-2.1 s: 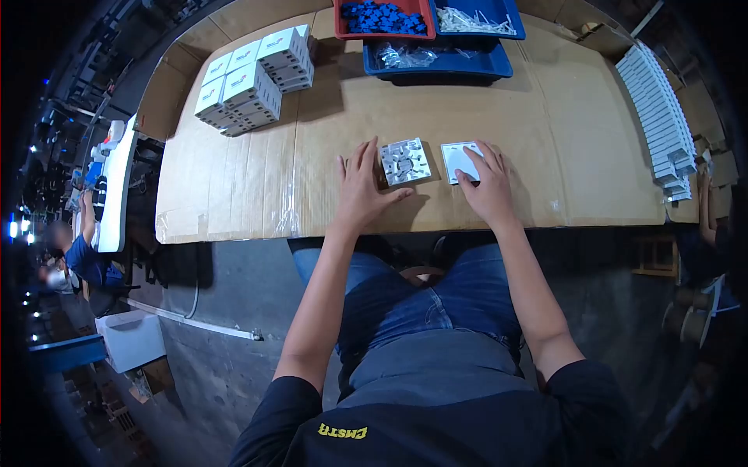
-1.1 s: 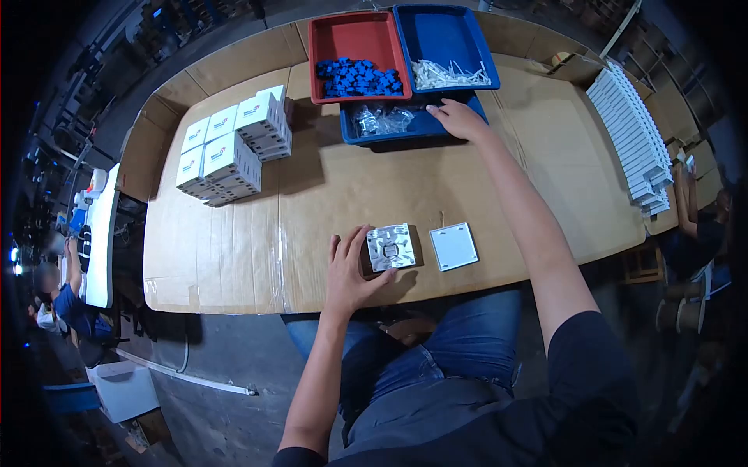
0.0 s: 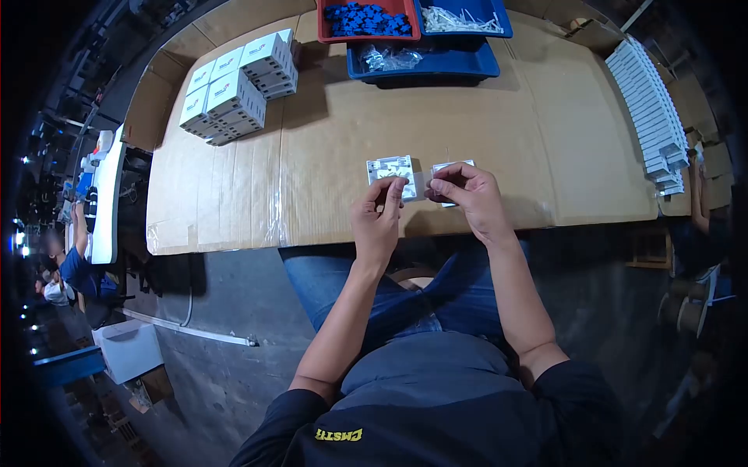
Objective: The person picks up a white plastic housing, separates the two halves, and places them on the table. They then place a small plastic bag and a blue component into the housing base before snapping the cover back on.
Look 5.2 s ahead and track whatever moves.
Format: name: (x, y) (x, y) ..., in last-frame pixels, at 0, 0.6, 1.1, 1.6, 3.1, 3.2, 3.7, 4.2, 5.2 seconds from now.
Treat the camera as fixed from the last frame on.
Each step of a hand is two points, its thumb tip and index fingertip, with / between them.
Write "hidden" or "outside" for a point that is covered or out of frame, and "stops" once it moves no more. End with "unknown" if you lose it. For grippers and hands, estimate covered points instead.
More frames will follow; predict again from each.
small clear plastic bag: (414, 187) (419, 186) (415, 206) (422, 196) (407, 218) (412, 230) (412, 235) (413, 229) (395, 211)
left hand: (400, 183)/(404, 183) (420, 211)/(412, 201) (408, 210)/(404, 203) (417, 211)/(412, 208) (418, 229)/(410, 211) (419, 234)/(420, 225) (413, 226)/(431, 241) (404, 216)/(426, 229) (383, 191)/(410, 217)
right hand: (437, 184)/(434, 176) (425, 193)/(425, 195) (419, 201)/(418, 201) (427, 200)/(425, 185) (426, 204)/(420, 195) (423, 213)/(412, 204) (428, 223)/(401, 215) (435, 203)/(422, 201) (452, 23)/(447, 24)

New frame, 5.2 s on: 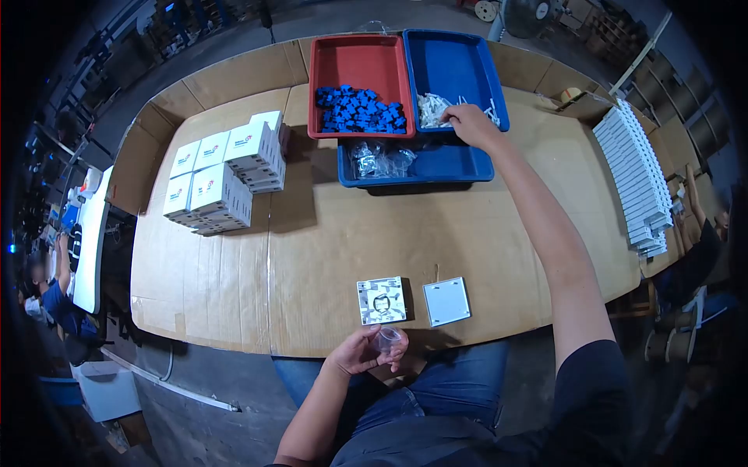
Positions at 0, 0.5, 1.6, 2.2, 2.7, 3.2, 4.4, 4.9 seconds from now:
thin white plastic stick: hidden (445, 121) (391, 345) hidden hidden hidden hidden hidden
left hand: (376, 323)/(401, 344) (375, 324)/(402, 344) (380, 333)/(408, 342) (379, 344)/(398, 345) (375, 337)/(399, 338) (378, 336)/(407, 343) (380, 334)/(411, 343) (379, 328)/(410, 342)
right hand: (450, 119)/(444, 120) (450, 119)/(446, 116) (404, 340)/(400, 336) (383, 348)/(373, 341) (384, 349)/(371, 338) (506, 133)/(505, 132) (489, 111)/(487, 104) (493, 86)/(496, 87)

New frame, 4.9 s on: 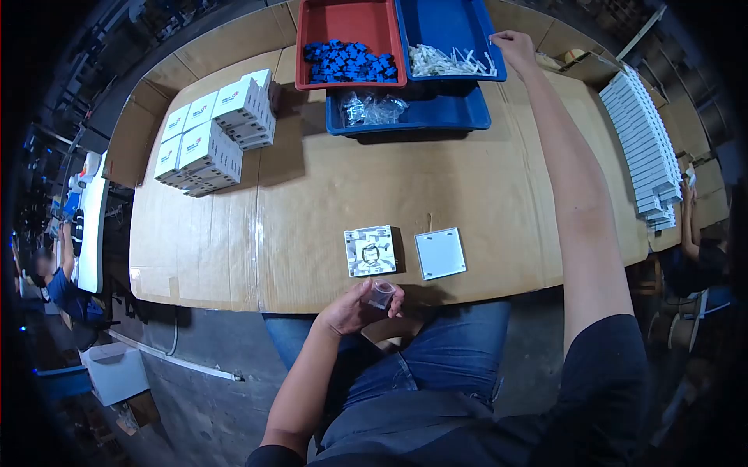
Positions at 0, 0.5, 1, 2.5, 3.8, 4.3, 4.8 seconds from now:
thin white plastic stick: (491, 41) (420, 217) (372, 296) hidden hidden hidden hidden
thin white plastic stick: hidden hidden hidden hidden (430, 51) (431, 53) (397, 264)
right hand: (487, 36)/(491, 37) (427, 212)/(423, 208) (377, 294)/(376, 291) (432, 88)/(429, 83) (439, 58)/(430, 51) (436, 36)/(428, 32) (399, 262)/(399, 258)

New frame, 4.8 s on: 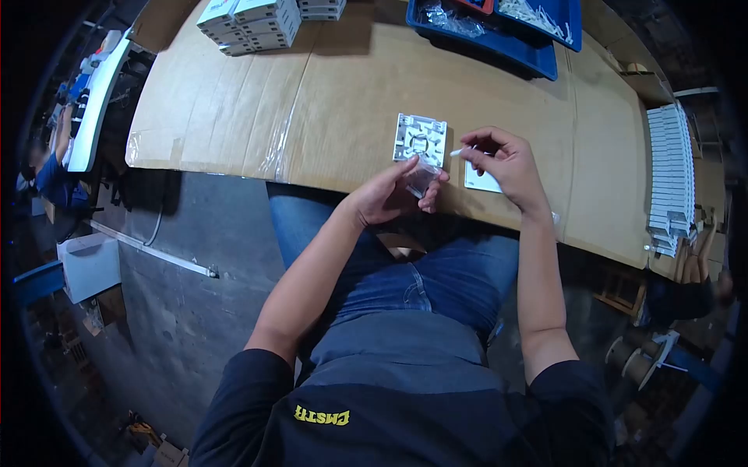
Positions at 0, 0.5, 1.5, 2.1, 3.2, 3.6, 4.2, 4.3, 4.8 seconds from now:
small clear plastic bag: (421, 177) (421, 187) (415, 193) (415, 193) (424, 183) (427, 183) (422, 180) (424, 179) (424, 190)
thin white plastic stick: (460, 152) (424, 178) hidden hidden hidden hidden hidden hidden hidden
thin white plastic stick: hidden hidden hidden hidden hidden hidden (540, 46) (516, 105) (433, 183)
left hand: (415, 153)/(446, 179) (416, 161)/(440, 179) (413, 169)/(436, 184) (415, 174)/(433, 186) (416, 158)/(449, 177) (422, 160)/(452, 178) (414, 158)/(445, 173) (414, 156)/(446, 170) (419, 169)/(442, 180)
right hand: (465, 150)/(464, 147) (436, 176)/(433, 170) (429, 186)/(428, 188) (423, 188)/(417, 191) (524, 11)/(525, 11) (519, 10)/(520, 10) (548, 50)/(544, 52) (525, 104)/(521, 104) (445, 183)/(447, 177)

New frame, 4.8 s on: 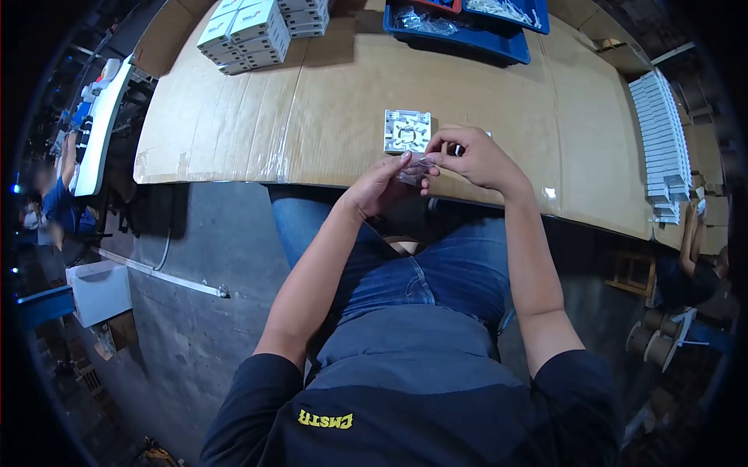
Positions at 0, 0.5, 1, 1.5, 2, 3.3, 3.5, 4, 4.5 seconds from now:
thin white plastic stick: hidden hidden hidden hidden hidden (461, 123) (444, 141) (420, 157) hidden
right hand: (431, 160)/(433, 156) (427, 162)/(420, 163) (419, 166)/(409, 166) (441, 155)/(431, 154) (497, 16)/(497, 13) (477, 116)/(476, 109) (457, 136)/(457, 129) (429, 154)/(425, 147) (428, 165)/(423, 162)

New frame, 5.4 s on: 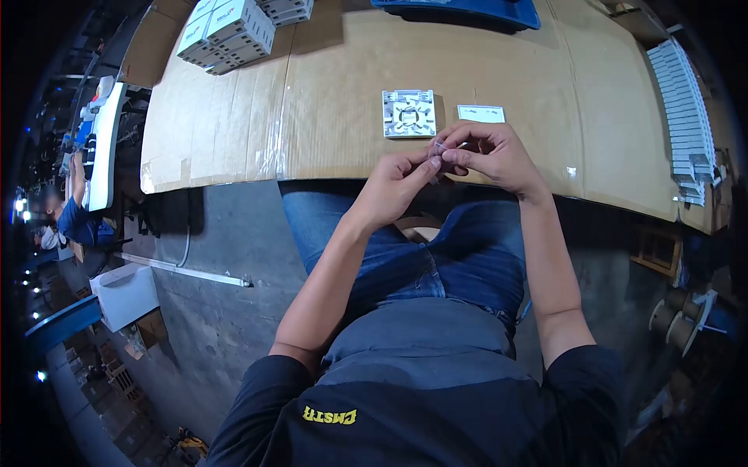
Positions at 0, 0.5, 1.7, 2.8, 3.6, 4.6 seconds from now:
left hand: (440, 160)/(454, 160) (429, 147)/(425, 136) (420, 142)/(419, 136) (421, 149)/(421, 142) (426, 156)/(424, 150) (408, 150)/(408, 139)
right hand: (449, 156)/(442, 149) (444, 150)/(440, 117) (453, 140)/(447, 132) (445, 149)/(441, 140) (443, 154)/(438, 150) (443, 168)/(443, 147)

